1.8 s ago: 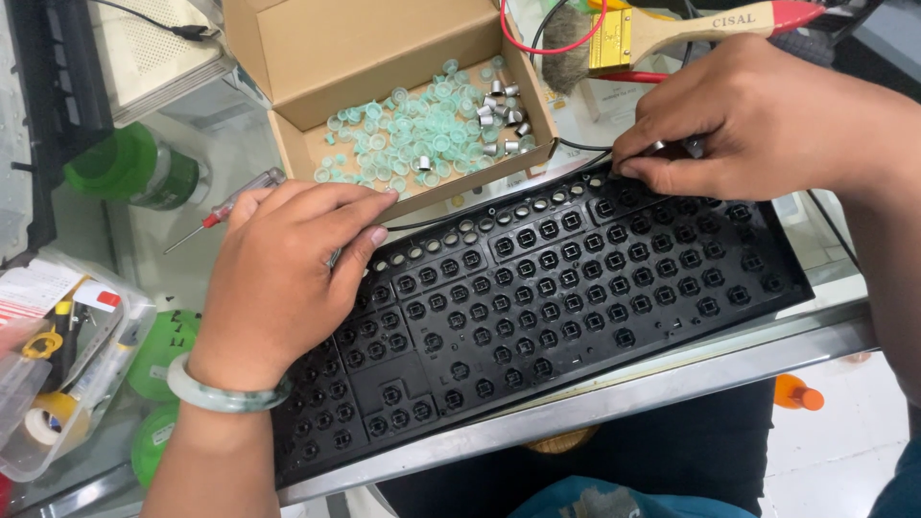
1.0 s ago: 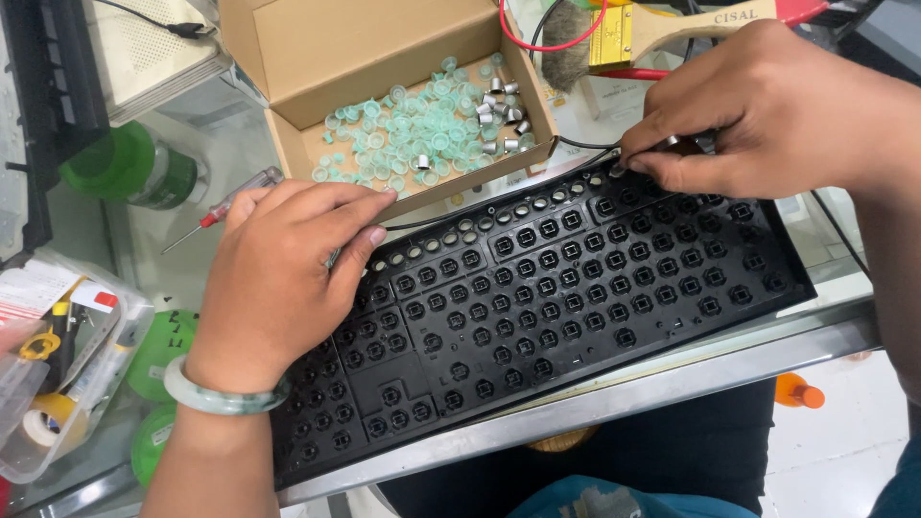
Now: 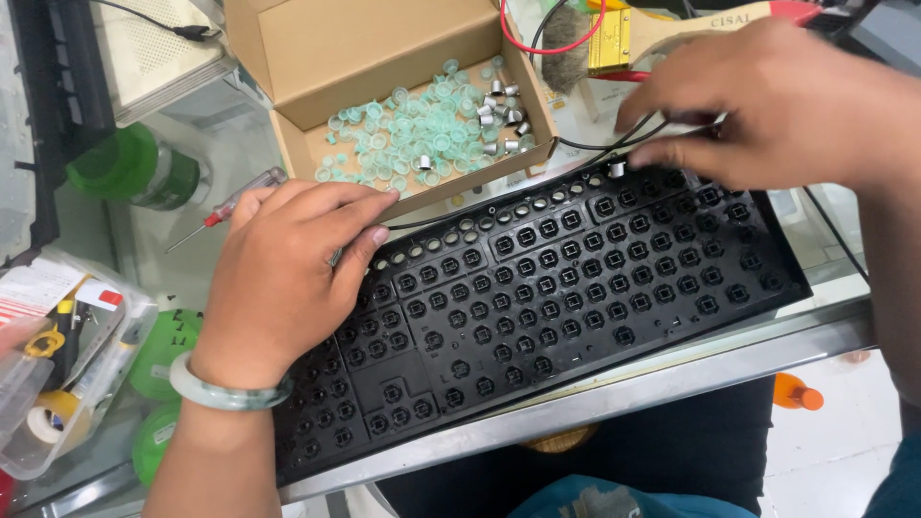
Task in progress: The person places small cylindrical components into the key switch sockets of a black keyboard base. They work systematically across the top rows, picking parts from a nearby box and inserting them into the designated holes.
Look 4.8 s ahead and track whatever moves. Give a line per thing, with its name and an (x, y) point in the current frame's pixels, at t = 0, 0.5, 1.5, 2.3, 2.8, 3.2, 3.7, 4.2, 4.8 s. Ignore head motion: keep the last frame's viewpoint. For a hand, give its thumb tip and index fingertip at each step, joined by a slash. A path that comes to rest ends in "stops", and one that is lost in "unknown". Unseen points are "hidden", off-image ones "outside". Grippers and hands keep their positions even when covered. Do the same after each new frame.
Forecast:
small silver cylindrical cap: hidden hidden (603, 140) (654, 111) hidden hidden hidden (641, 157) (629, 172)
handful of silver cylindrical caps: (691, 122) (652, 146) (661, 119) (714, 60) (686, 116) (682, 126) hidden hidden hidden
left hand: (376, 229)/(396, 204) (379, 231)/(396, 205) (344, 236)/(400, 211) (357, 236)/(414, 206) (364, 239)/(413, 211) (360, 243)/(413, 213) (359, 244)/(414, 212) (371, 242)/(415, 210) (375, 241)/(415, 209)
right hand: (641, 167)/(628, 136) (630, 175)/(613, 167) (608, 148)/(608, 131) (655, 105)/(667, 90) (659, 156)/(640, 148) (670, 142)/(641, 159) (654, 160)/(644, 161) (656, 153)/(644, 157) (665, 153)/(649, 155)

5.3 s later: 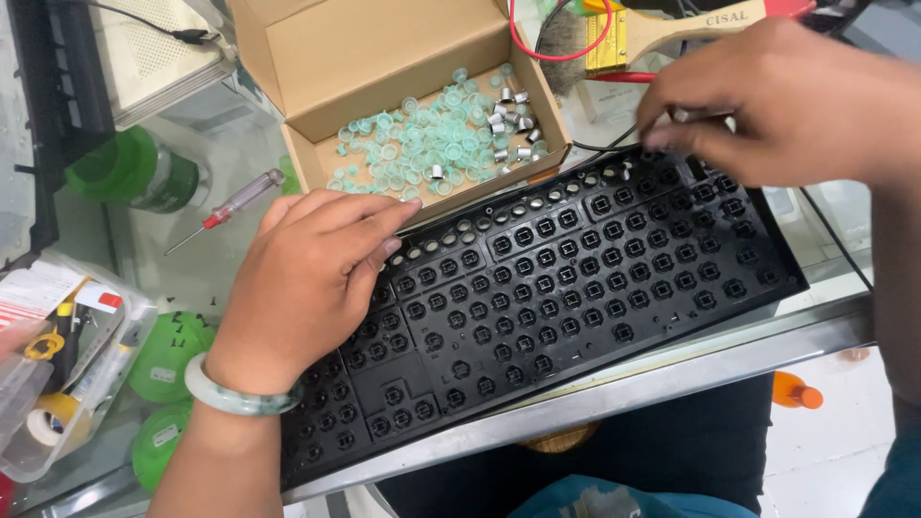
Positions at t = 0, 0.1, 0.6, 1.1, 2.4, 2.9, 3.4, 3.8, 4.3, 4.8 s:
handful of silver cylindrical caps: (681, 115) (673, 148) (630, 122) (695, 59) (673, 108) (678, 109) (689, 100) (736, 77) (699, 95) (702, 99)
left hand: (384, 244)/(415, 211) (384, 243)/(417, 213) (365, 247)/(418, 215) (379, 242)/(414, 212) (384, 245)/(416, 213) (384, 245)/(416, 213) (387, 245)/(416, 212) stops
right hand: (666, 134)/(650, 134) (656, 170)/(617, 165) (560, 139)/(553, 118) (665, 87)/(666, 34) (646, 128)/(667, 122) (654, 132)/(667, 130) (658, 118)/(678, 121) (685, 76)/(665, 99) (680, 130)/(670, 124) (675, 126)/(655, 108)

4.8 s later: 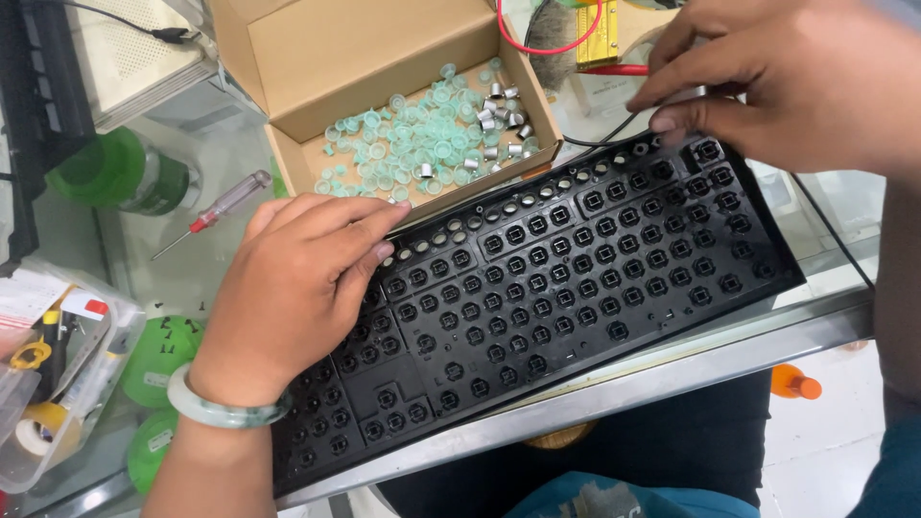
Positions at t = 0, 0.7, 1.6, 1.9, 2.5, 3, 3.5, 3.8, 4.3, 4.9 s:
handful of silver cylindrical caps: (694, 92) (698, 99) (671, 110) (681, 100) (688, 100) (710, 65) (694, 123) stops
right hand: (666, 119)/(646, 101) (659, 135)/(667, 124) (649, 133)/(651, 131) (658, 134)/(656, 122) (660, 131)/(658, 122) (701, 82)/(705, 107) (680, 144)/(672, 139) (679, 153)/(677, 141) (675, 147)/(660, 146) (673, 143)/(656, 151)

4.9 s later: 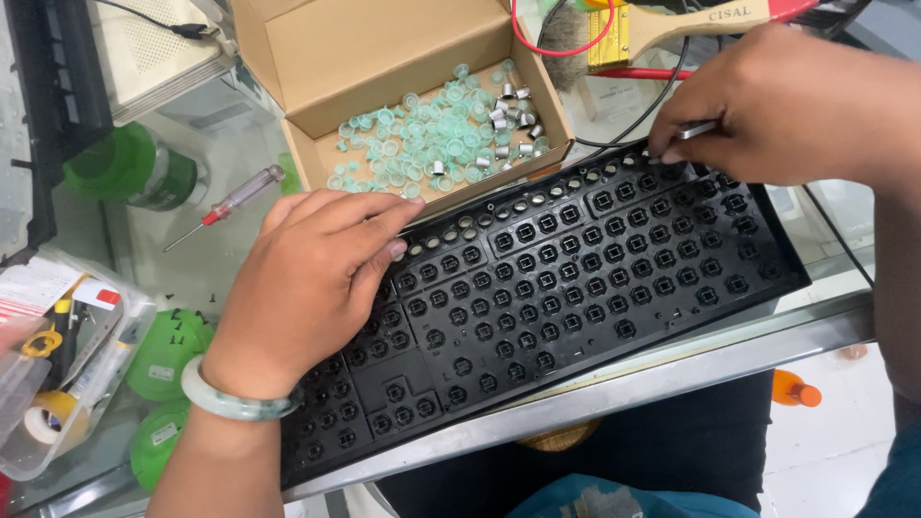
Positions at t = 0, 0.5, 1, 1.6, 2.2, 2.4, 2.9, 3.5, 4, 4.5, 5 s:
small silver cylindrical cap: (655, 158) (651, 155) (646, 151) hidden hidden hidden hidden hidden hidden hidden (689, 136)
handful of silver cylindrical caps: (698, 129) (676, 141) (695, 113) (695, 108) (695, 103) (706, 105) (700, 108) (698, 98) (693, 104) (690, 102) (750, 60)
right hand: (680, 147)/(664, 155) (653, 176)/(672, 163) (650, 140)/(655, 134) (667, 105)/(633, 73) (680, 141)/(665, 133) (687, 136)/(668, 134) (671, 153)/(685, 148) (672, 130)/(665, 138) (674, 136)/(666, 141) (677, 132)/(674, 142) (724, 78)/(696, 99)

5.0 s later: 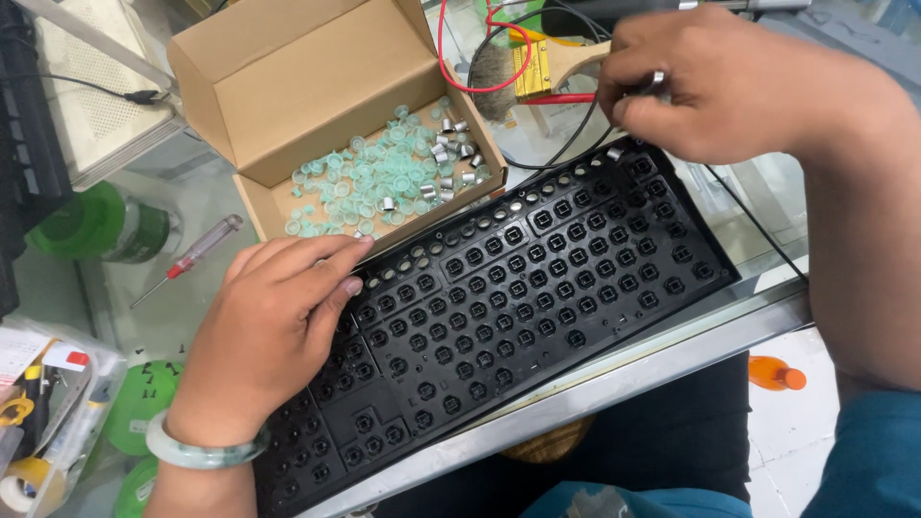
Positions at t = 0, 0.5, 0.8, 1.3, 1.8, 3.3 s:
handful of silver cylindrical caps: (655, 81) (623, 140) (623, 148) (546, 165) (443, 187) (299, 320)
left hand: (353, 286)/(370, 250) (349, 284)/(368, 247) (298, 254)/(317, 216) (270, 242)/(308, 211) (242, 271)/(307, 265) (271, 259)/(282, 251)
right hand: (634, 99)/(616, 118) (621, 159)/(660, 153) (629, 166)/(658, 155) (466, 159)/(443, 99) (418, 210)/(410, 192) (285, 362)/(290, 347)

